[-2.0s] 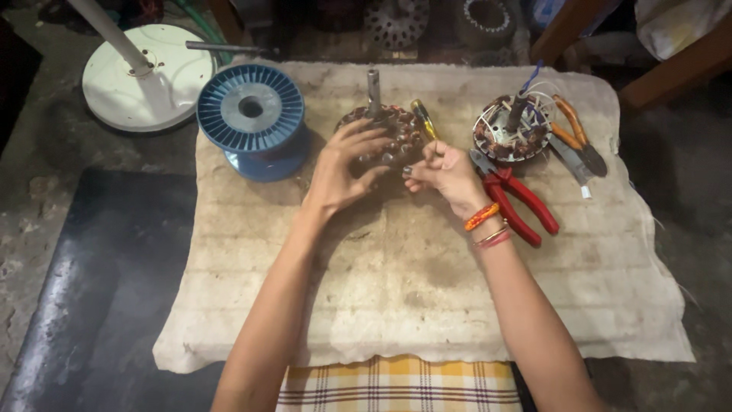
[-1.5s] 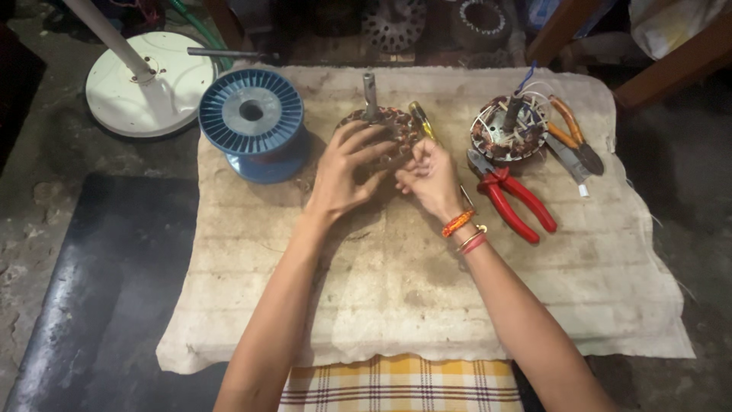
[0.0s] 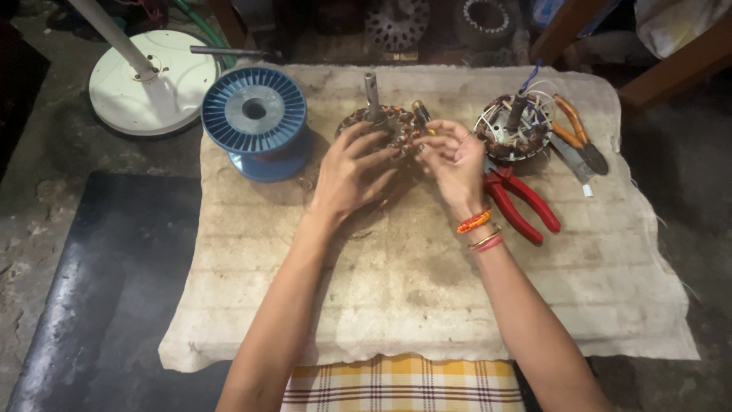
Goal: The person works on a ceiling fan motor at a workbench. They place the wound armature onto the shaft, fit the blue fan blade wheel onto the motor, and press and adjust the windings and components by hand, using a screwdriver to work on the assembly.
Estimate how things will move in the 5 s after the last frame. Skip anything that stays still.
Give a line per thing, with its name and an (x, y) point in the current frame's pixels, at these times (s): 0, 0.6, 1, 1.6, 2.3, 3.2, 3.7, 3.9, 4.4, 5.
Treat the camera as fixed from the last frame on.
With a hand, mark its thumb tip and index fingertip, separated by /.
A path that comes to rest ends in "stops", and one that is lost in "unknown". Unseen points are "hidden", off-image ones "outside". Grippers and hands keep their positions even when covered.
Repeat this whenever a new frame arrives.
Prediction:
left hand: (389, 171)/(395, 150) (390, 169)/(393, 151) (389, 172)/(393, 151) (387, 171)/(389, 132) (391, 173)/(396, 151) (383, 178)/(396, 154) (379, 175)/(395, 148) (382, 172)/(396, 148) (373, 172)/(403, 153) (377, 176)/(402, 149)
right hand: (423, 148)/(425, 124) (422, 154)/(420, 140) (415, 146)/(420, 140) (395, 152)/(411, 149) (406, 162)/(414, 155) (402, 178)/(402, 173) (412, 166)/(414, 161) (422, 158)/(432, 150) (437, 146)/(447, 137) (454, 152)/(461, 130)

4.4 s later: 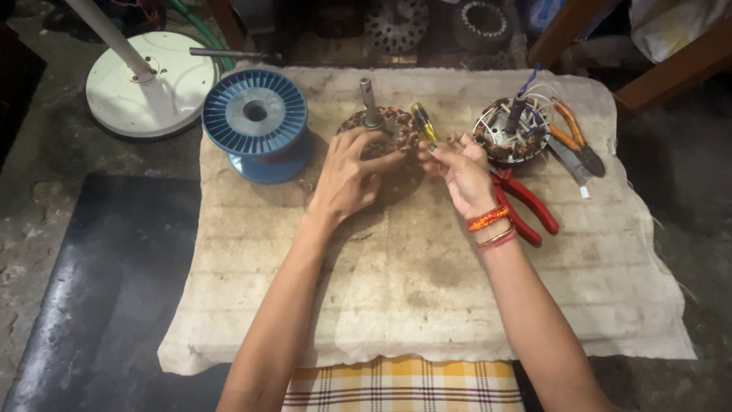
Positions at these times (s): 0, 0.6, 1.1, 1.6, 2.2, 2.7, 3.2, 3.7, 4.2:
left hand: (371, 174)/(402, 155) (375, 178)/(401, 151) (391, 172)/(398, 153) (390, 174)/(398, 152) (390, 173)/(398, 153) (391, 174)/(399, 152) (395, 170)/(400, 148) (394, 170)/(398, 149) (390, 171)/(394, 137)
right hand: (436, 148)/(446, 139) (452, 154)/(459, 133) (421, 164)/(427, 133) (412, 167)/(422, 128) (418, 158)/(425, 135) (420, 158)/(428, 138) (419, 154)/(427, 139) (412, 144)/(420, 137) (394, 155)/(407, 139)

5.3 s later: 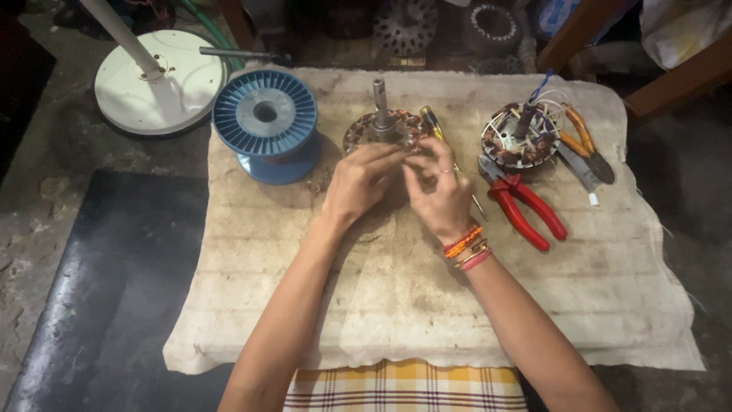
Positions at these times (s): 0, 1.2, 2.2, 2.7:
right hand: (408, 164)/(424, 137) (423, 164)/(439, 145) (442, 152)/(450, 135) (425, 160)/(443, 127)

